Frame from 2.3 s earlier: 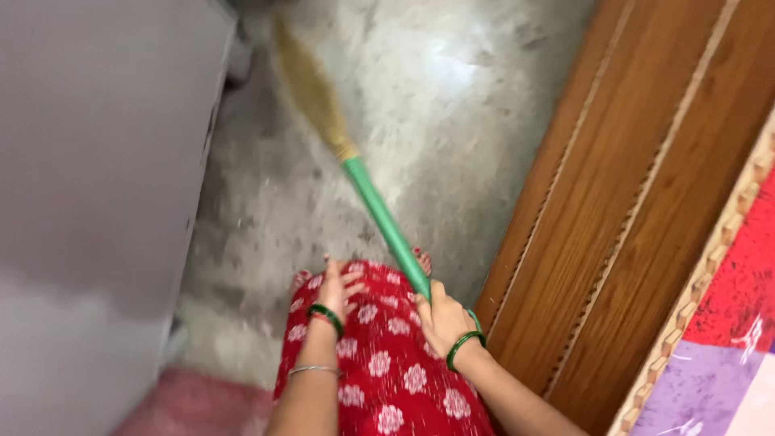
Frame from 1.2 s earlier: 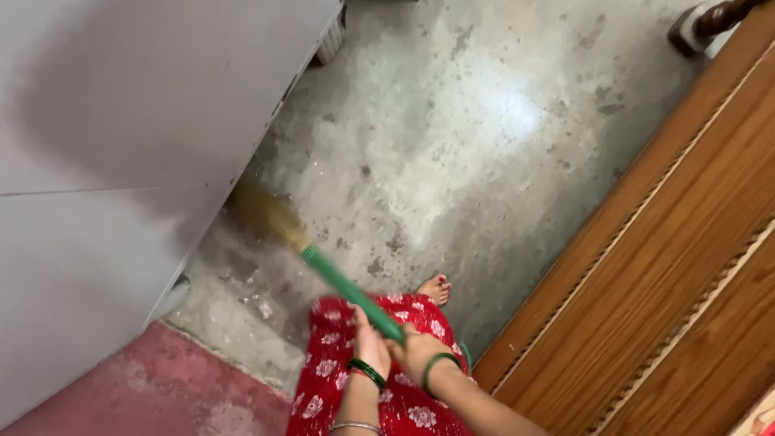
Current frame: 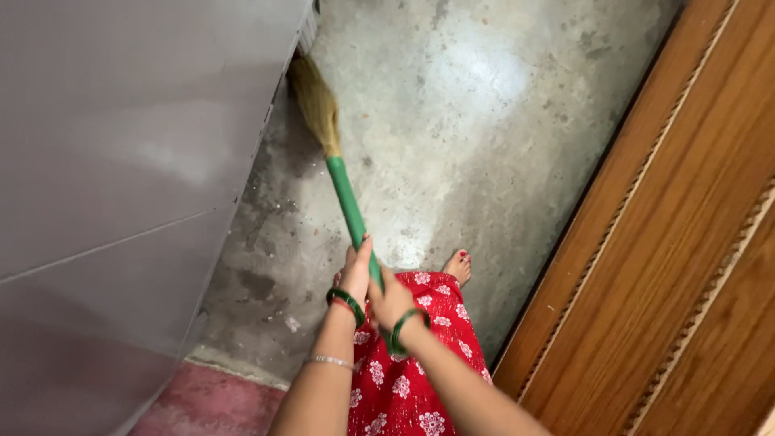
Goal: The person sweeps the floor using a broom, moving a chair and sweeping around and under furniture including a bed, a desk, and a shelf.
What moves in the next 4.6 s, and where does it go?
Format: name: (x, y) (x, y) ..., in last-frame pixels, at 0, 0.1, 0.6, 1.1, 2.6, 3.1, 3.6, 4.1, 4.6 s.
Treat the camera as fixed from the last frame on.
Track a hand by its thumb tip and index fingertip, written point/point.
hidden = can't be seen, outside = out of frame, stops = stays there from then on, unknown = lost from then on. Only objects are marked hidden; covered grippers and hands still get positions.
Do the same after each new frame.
grass broom with green handle: (335, 166) (315, 183) (350, 179) (334, 261) (403, 222) (456, 92) (442, 74) (440, 136) (502, 125)
left hand: (367, 235)/(367, 235) (352, 244)/(359, 246) (379, 252)/(388, 259) (379, 302)/(382, 309) (447, 303)/(441, 291) (417, 212)/(425, 226) (382, 184)/(391, 209) (408, 214)/(404, 226) (419, 171)/(414, 188)
right hand: (371, 282)/(380, 265) (359, 295)/(377, 270) (385, 273)/(382, 276) (399, 340)/(403, 326) (453, 318)/(456, 299) (449, 217)/(464, 204) (421, 184)/(437, 177) (439, 242)/(454, 233) (439, 230)/(412, 244)

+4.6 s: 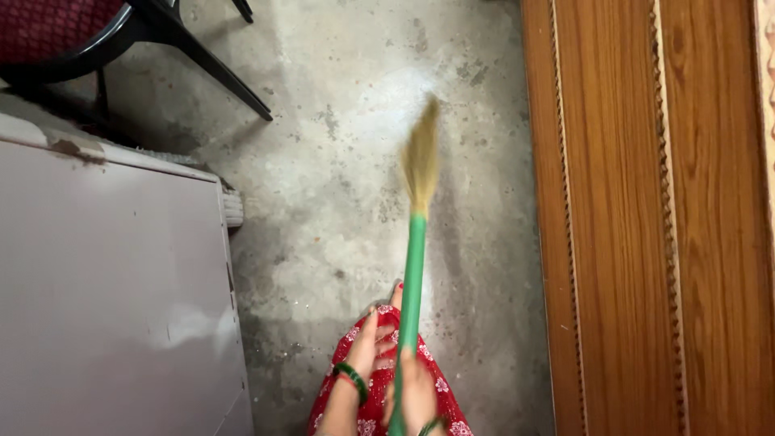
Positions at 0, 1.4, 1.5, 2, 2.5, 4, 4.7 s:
grass broom with green handle: (418, 225) (387, 63) (439, 62) (416, 32) hidden outside (399, 61)
left hand: (369, 308)/(377, 311) (365, 184)/(376, 203) (370, 163)/(381, 184) (360, 100)/(376, 127) (315, 132)/(336, 160) outside/(424, 20) (460, 99)/(466, 108)
right hand: (412, 351)/(398, 372) (404, 163)/(396, 191) (424, 160)/(410, 185) (414, 111)/(407, 141) unknown

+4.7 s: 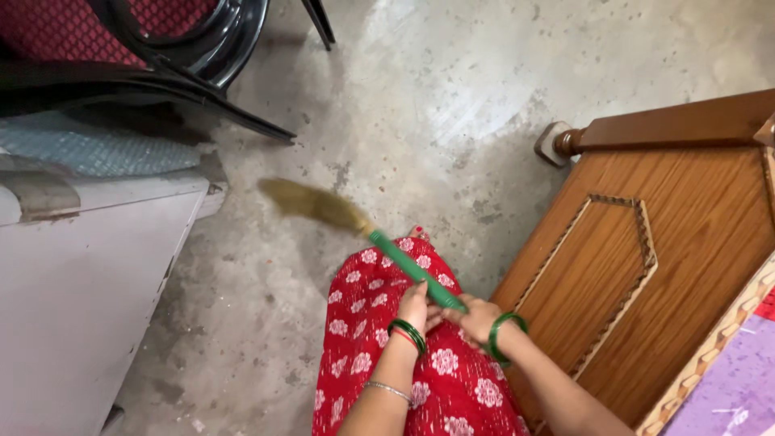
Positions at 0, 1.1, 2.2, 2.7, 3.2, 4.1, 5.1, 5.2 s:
grass broom with green handle: (379, 240) (471, 76) (490, 145) (558, 16) outside outside outside outside
black chair with maroon seat: (127, 30) (127, 30) (127, 30) (127, 30) (127, 30) (127, 30) outside outside
left hand: (419, 283)/(423, 285) (436, 200)/(430, 201) (452, 207)/(445, 216) (455, 126)/(449, 138) (410, 99)/(409, 120) outside/(470, 11) unknown
right hand: (444, 314)/(452, 308) (477, 188)/(480, 194) (504, 239)/(518, 238) (509, 132)/(495, 148) (482, 62)/(453, 81) outside outside outside

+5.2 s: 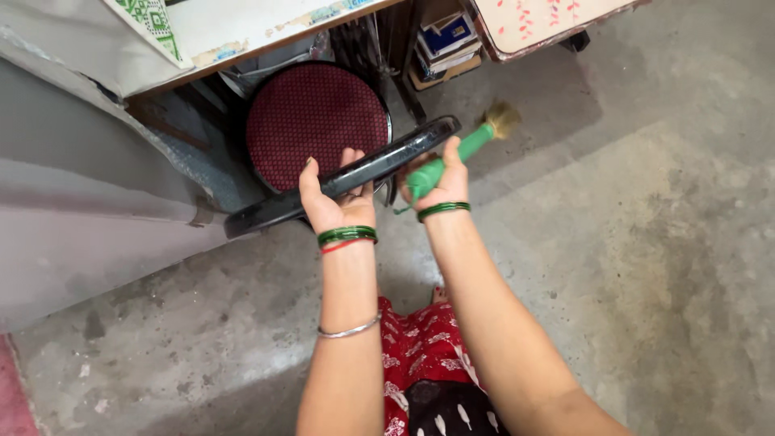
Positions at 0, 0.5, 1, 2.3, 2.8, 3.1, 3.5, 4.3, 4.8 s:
grass broom with green handle: (480, 136) (487, 177) (485, 214) (205, 395) (202, 393) (238, 348) (341, 302) (332, 200) (315, 206)
black chair with maroon seat: (321, 139) (326, 154) (351, 210) (166, 329) (151, 330) stops
left hand: (309, 160)/(333, 161) (335, 220)/(343, 221) (372, 328)/(364, 334) outside outside outside (337, 319)/(331, 321) (353, 263)/(355, 266) (319, 245)/(324, 250)
right hand: (454, 135)/(427, 146) (479, 149)/(458, 162) (482, 250)/(479, 251) (176, 433)/outside (166, 435)/outside (257, 426)/(274, 426) (387, 338)/(396, 343) (371, 251)/(378, 257) (351, 260)/(357, 261)

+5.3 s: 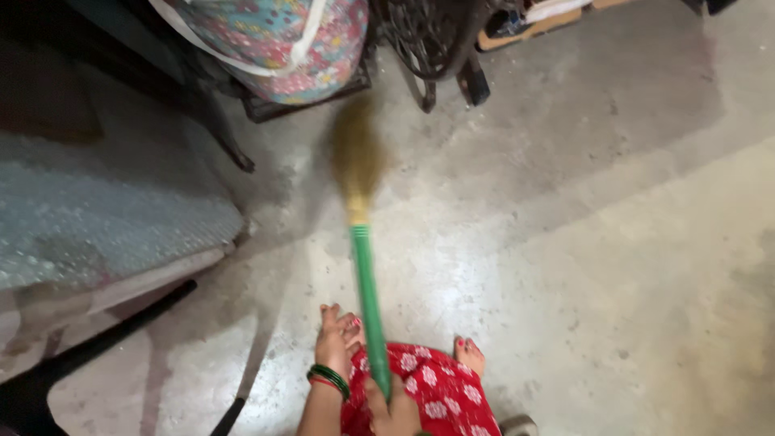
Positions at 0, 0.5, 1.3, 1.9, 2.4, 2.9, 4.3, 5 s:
grass broom with green handle: (361, 237) (421, 212) (538, 287) (569, 65) (488, 34) (568, 228) (663, 115) outside
left hand: (328, 306)/(336, 304) (340, 305)/(350, 304) (441, 312)/(444, 313) (485, 265)/(490, 269) (472, 168)/(476, 181) (563, 281)/(553, 291) (582, 206)/(566, 223) (626, 261)/(604, 275)
right hand: (372, 372)/(377, 367) (398, 325)/(394, 338) (531, 407)/(532, 398) (614, 205)/(617, 191) (510, 131)/(513, 131) (587, 339)/(588, 349) (625, 198)/(606, 215) outside/(754, 344)

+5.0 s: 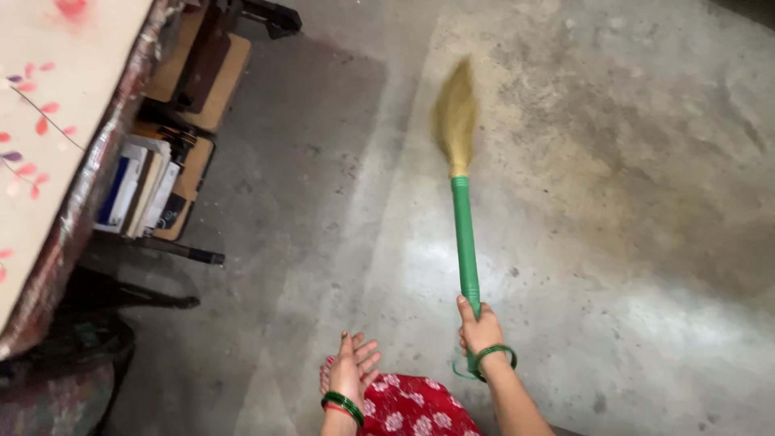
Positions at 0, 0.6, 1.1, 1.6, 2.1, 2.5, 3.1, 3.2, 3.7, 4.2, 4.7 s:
grass broom with green handle: (460, 189) (370, 320) (461, 234) outside (323, 408) outside outside outside (338, 393) outside outside
left hand: (344, 333)/(362, 334) (377, 395)/(393, 391) (397, 385)/(410, 378) outside outside outside outside outside outside outside outside
right hand: (476, 289)/(458, 302) (442, 395)/(447, 398) (487, 335)/(490, 353) outside outside outside outside outside outside outside outside

